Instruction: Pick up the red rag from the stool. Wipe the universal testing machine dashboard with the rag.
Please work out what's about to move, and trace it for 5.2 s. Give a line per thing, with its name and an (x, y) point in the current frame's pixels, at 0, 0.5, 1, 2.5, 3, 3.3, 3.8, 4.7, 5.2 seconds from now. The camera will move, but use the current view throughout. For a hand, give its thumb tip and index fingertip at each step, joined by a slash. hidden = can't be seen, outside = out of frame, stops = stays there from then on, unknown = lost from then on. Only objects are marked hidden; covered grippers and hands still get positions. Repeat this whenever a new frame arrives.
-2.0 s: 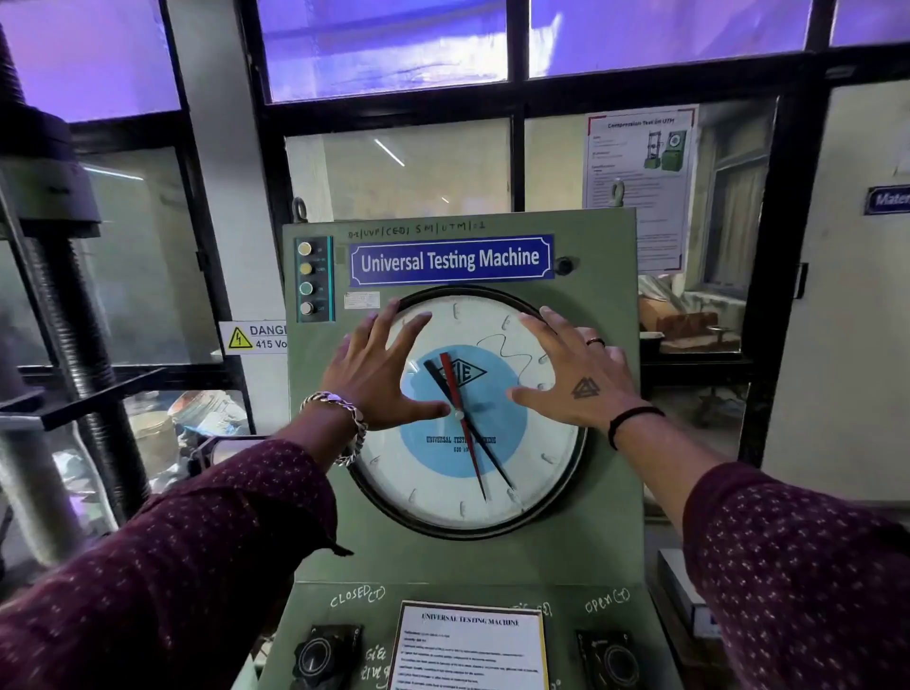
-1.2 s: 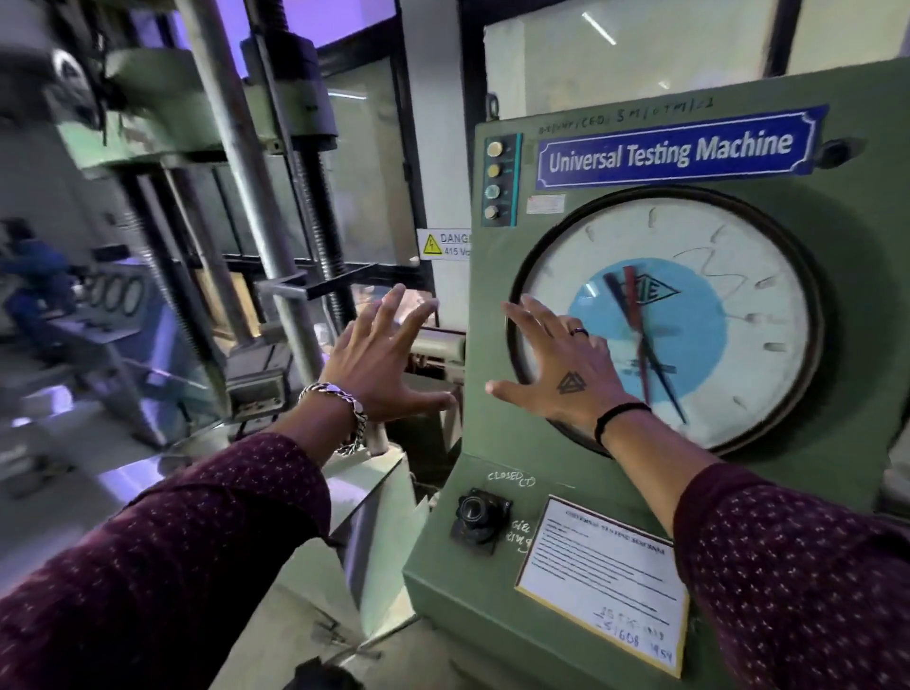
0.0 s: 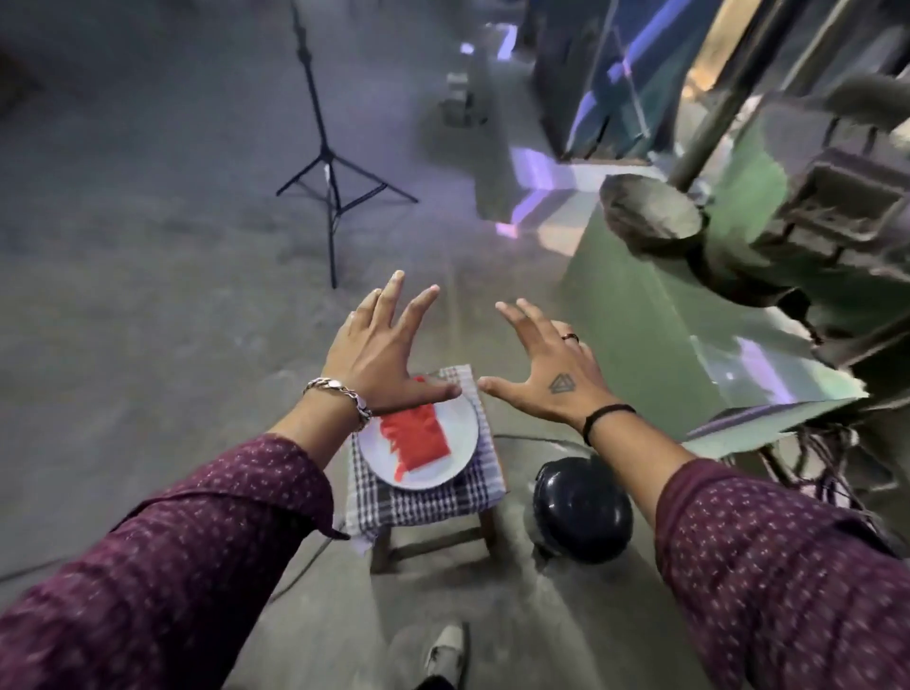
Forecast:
red rag: (415, 435) (415, 435) (416, 430) outside hidden hidden hidden hidden hidden
left hand: (467, 391)/(436, 279) (373, 433)/(345, 362) (364, 428)/(346, 368) unknown
right hand: (476, 383)/(497, 301) (402, 428)/(420, 390) (407, 427)/(407, 424) unknown

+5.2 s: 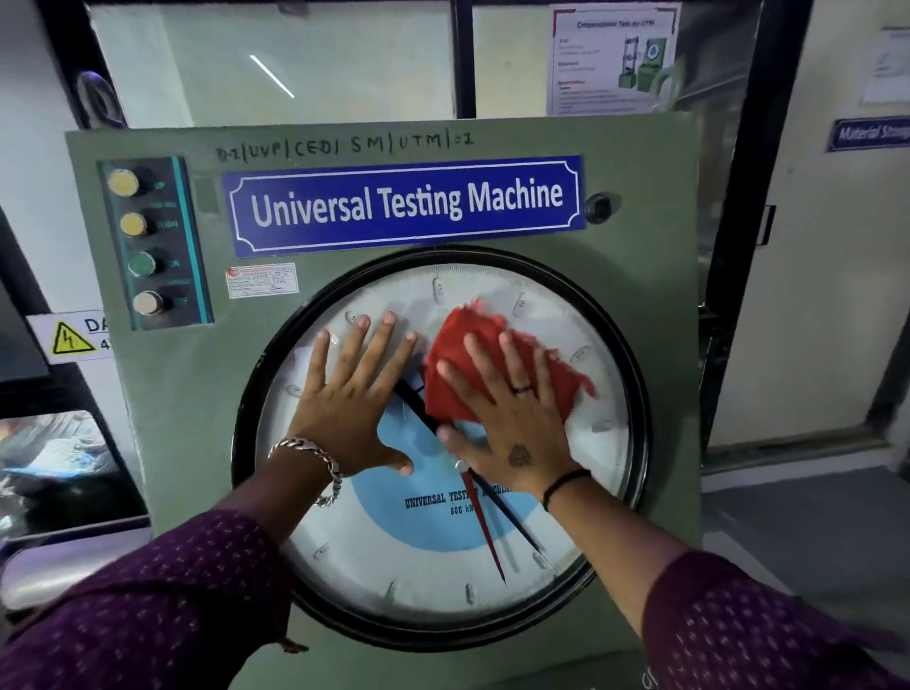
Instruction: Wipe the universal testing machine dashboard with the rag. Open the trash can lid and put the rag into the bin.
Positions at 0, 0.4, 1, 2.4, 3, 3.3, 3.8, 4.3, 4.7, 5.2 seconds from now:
red rag: (498, 370) (487, 345) (499, 389) (522, 352) (388, 426) (154, 640) outside hidden hidden outside
left hand: (409, 478)/(403, 336) (414, 490)/(375, 358) (414, 490)/(364, 367) (404, 513)/(366, 376) (330, 595)/(279, 421) outside unknown
right hand: (446, 421)/(454, 356) (426, 423)/(431, 343) (451, 467)/(446, 393) (462, 403)/(473, 341) (401, 438)/(347, 399) (166, 682)/(76, 580) outside unknown

